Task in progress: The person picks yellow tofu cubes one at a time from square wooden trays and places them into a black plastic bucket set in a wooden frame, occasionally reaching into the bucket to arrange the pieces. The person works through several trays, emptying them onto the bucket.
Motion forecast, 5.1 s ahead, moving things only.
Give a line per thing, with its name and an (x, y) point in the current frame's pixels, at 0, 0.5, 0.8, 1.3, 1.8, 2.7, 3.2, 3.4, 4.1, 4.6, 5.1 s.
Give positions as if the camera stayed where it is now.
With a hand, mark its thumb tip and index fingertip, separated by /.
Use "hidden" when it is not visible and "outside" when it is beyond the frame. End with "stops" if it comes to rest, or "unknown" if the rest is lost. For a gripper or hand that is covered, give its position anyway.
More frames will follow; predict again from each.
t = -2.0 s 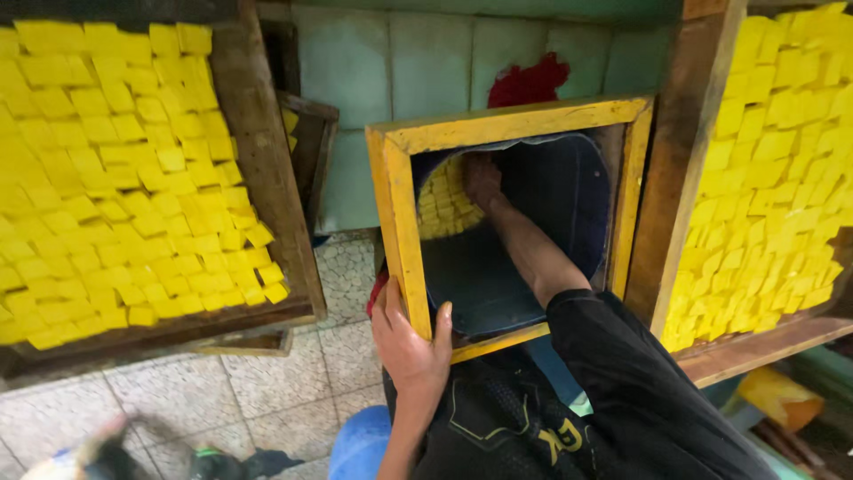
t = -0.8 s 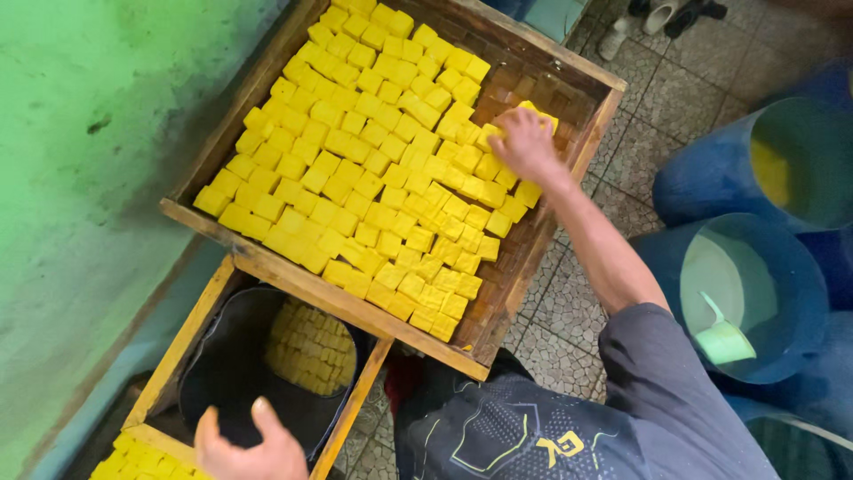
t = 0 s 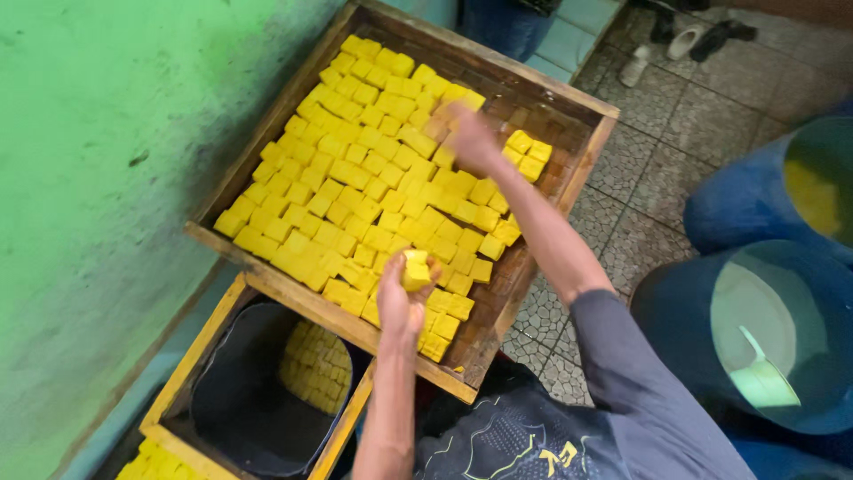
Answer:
stack of yellow tofu cubes: (416, 269) (413, 319) (408, 322) (397, 282) (376, 292) (313, 318) (272, 359) (301, 373) (317, 407) (309, 405) (309, 405)
stack of yellow tofu cubes: hidden hidden hidden hidden hidden hidden hidden hidden hidden (481, 186) (453, 205)
left hand: (397, 255)/(406, 245) (396, 313)/(405, 299) (390, 317)/(400, 304) (376, 283)/(380, 267) (320, 302)/(347, 268) (264, 338)/(284, 293) (219, 423)/(200, 420) (261, 454)/(215, 479) (287, 455)/(246, 478) (268, 452)/outside (331, 335)/(315, 319)
right hand: (432, 146)/(436, 126) (454, 119)/(467, 104) (456, 136)/(470, 125) (430, 194)/(436, 165) (420, 166)/(432, 149) (319, 363)/(281, 338) (254, 342)/(254, 358) (272, 354)/(280, 377) (277, 421)/(307, 409) (485, 167)/(489, 158) (446, 214)/(451, 194)

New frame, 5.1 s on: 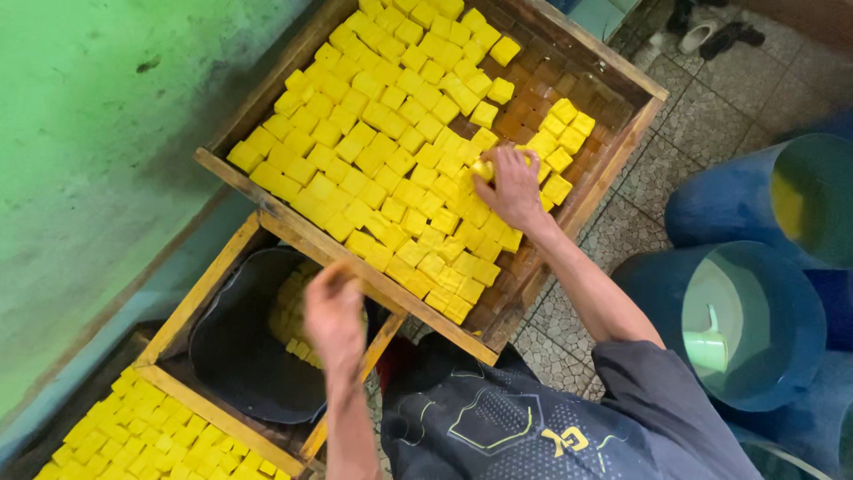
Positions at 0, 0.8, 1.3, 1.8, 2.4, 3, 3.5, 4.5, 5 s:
stack of yellow tofu cubes: (485, 169) (417, 229) (401, 250) (368, 262) (334, 259) (347, 281) (308, 286) (328, 358) (306, 361)
left hand: (355, 287)/(337, 269) (393, 218)/(407, 208) (369, 241)/(388, 221) (334, 253)/(351, 219) (296, 261)/(317, 231) (315, 278)/(335, 252) (278, 290)/(291, 257) outside outside
right hand: (476, 178)/(485, 157) (459, 166)/(468, 148) (444, 140)/(454, 127) (431, 167)/(437, 147) (415, 202)/(413, 167) (401, 214)/(397, 196) (373, 238)/(359, 210) (304, 370)/(325, 350) (318, 386)/(323, 353)

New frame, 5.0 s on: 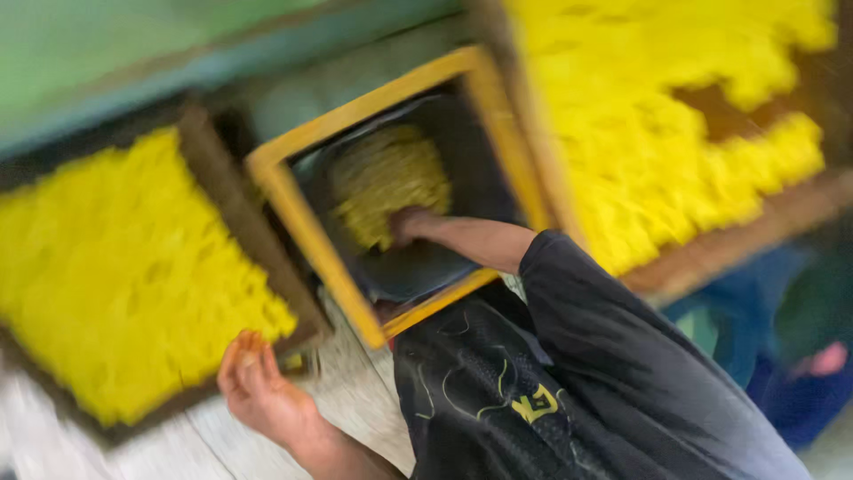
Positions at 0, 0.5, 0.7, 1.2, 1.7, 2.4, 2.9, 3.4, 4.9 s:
stack of yellow tofu cubes: hidden (798, 132) (798, 129) (757, 139) (749, 135) (584, 183) (546, 155) (455, 177) (406, 237)
left hand: (250, 357)/(235, 348) (595, 196)/(597, 165) (671, 184)/(693, 151) (657, 172)/(656, 166) (661, 169)/(663, 164) (567, 157)/(589, 148) (512, 132)/(546, 117) (366, 171)/(434, 118) (269, 303)/(259, 287)
right hand: (377, 258)/(386, 227) (819, 112)/(837, 109) (803, 124)/(818, 115) (750, 143)/(770, 126) (735, 147)/(792, 111) (665, 106)/(680, 92) (616, 114)/(649, 86) (482, 228)/(485, 194) (391, 194)/(386, 180)

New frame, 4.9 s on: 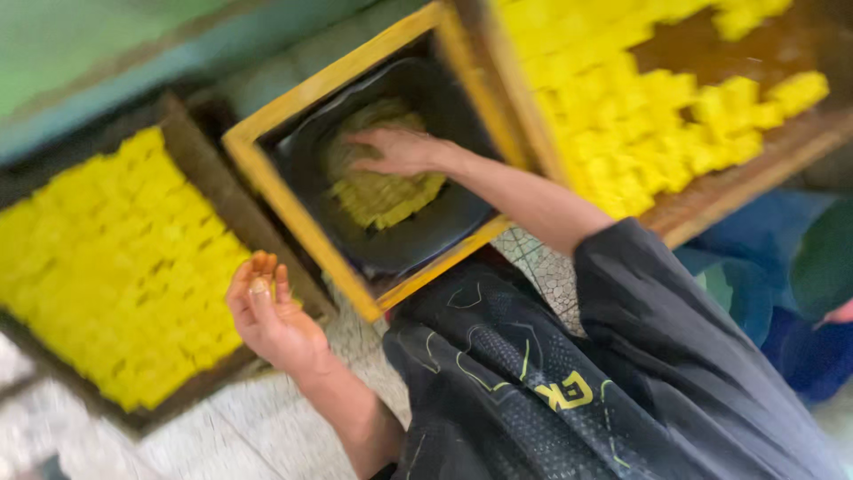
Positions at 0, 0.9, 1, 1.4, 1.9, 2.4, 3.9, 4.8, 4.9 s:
stack of yellow tofu cubes: (800, 92) (779, 96) (760, 105) (703, 141) (598, 163) (569, 158) (405, 138) hidden hidden
left hand: (259, 285)/(247, 270) (622, 193)/(622, 173) (631, 183)/(629, 166) (674, 159)/(667, 132) (589, 142)/(609, 138) (553, 141)/(577, 127) (285, 318)/(281, 294) (466, 169)/(466, 148) (511, 174)/(511, 154)
right hand: (374, 168)/(370, 155) (784, 99)/(807, 89) (760, 110)/(781, 95) (698, 150)/(718, 119) (693, 106)/(720, 88) (640, 90)/(668, 71) (392, 140)/(379, 110) (749, 137)/(766, 126) (726, 147)/(742, 134)

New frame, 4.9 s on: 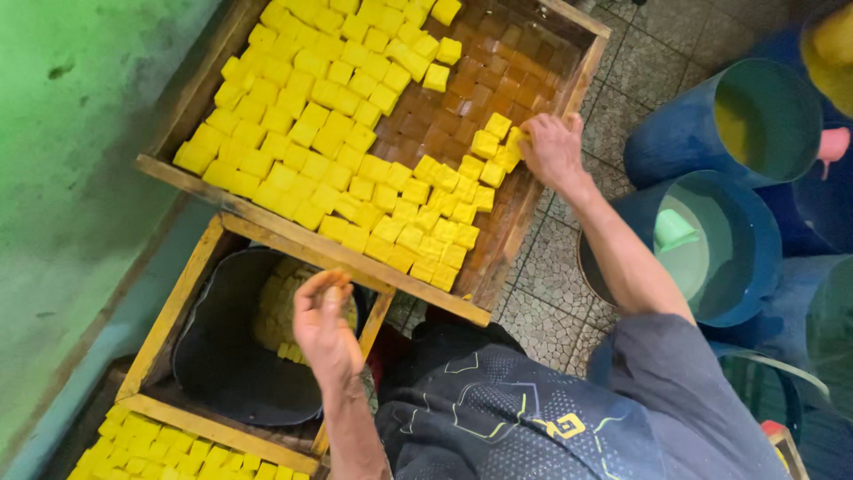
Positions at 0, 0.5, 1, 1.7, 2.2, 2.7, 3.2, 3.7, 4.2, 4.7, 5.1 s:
stack of yellow tofu cubes: (509, 139) (484, 140) (444, 228) (415, 237) (404, 241) (401, 244) (394, 241) (359, 241) (302, 278) (277, 293) (270, 318)
left hand: (333, 290)/(324, 277) (416, 249)/(410, 236) (420, 214)/(447, 206) (388, 229)/(406, 215) (380, 237)/(396, 219) (376, 237)/(388, 220) (369, 239)/(380, 220) (303, 253)/(344, 210) (247, 296)/(271, 249) (222, 317)/(250, 259) (229, 336)/(240, 310)
right hand: (523, 140)/(525, 125) (484, 144)/(487, 127) (496, 158)/(500, 141) (486, 179)/(491, 165) (481, 179)/(484, 163) (456, 214)/(442, 186) (438, 195)/(444, 165) (385, 277)/(374, 240) (341, 314)/(320, 295) (321, 321)/(288, 303) (245, 328)/(232, 309)

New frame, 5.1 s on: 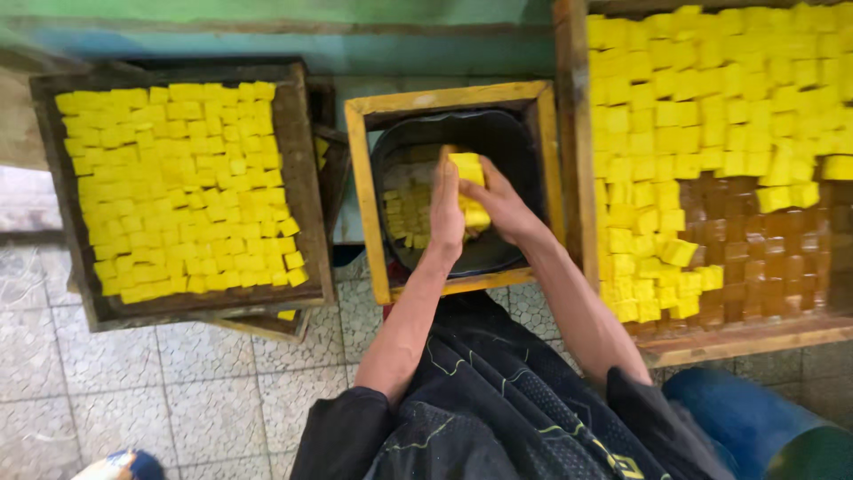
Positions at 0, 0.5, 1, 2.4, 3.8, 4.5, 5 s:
stack of yellow tofu cubes: (469, 189) (401, 184) (395, 170) stops
stack of yellow tofu cubes: (678, 252) (678, 252) (678, 252) (636, 250) (540, 179) (510, 177) (487, 179)
left hand: (448, 168)/(461, 159) (315, 262)/(315, 249) (356, 208)/(359, 196) (625, 246)/(631, 223) (529, 163)/(554, 155) (468, 143)/(493, 142) (449, 141)/(493, 135)
right hand: (458, 176)/(456, 152) (377, 166)/(390, 150) (440, 171)/(439, 159) (645, 291)/(673, 277) (614, 202)/(651, 180) (517, 209)/(542, 171) (482, 193)/(537, 133)

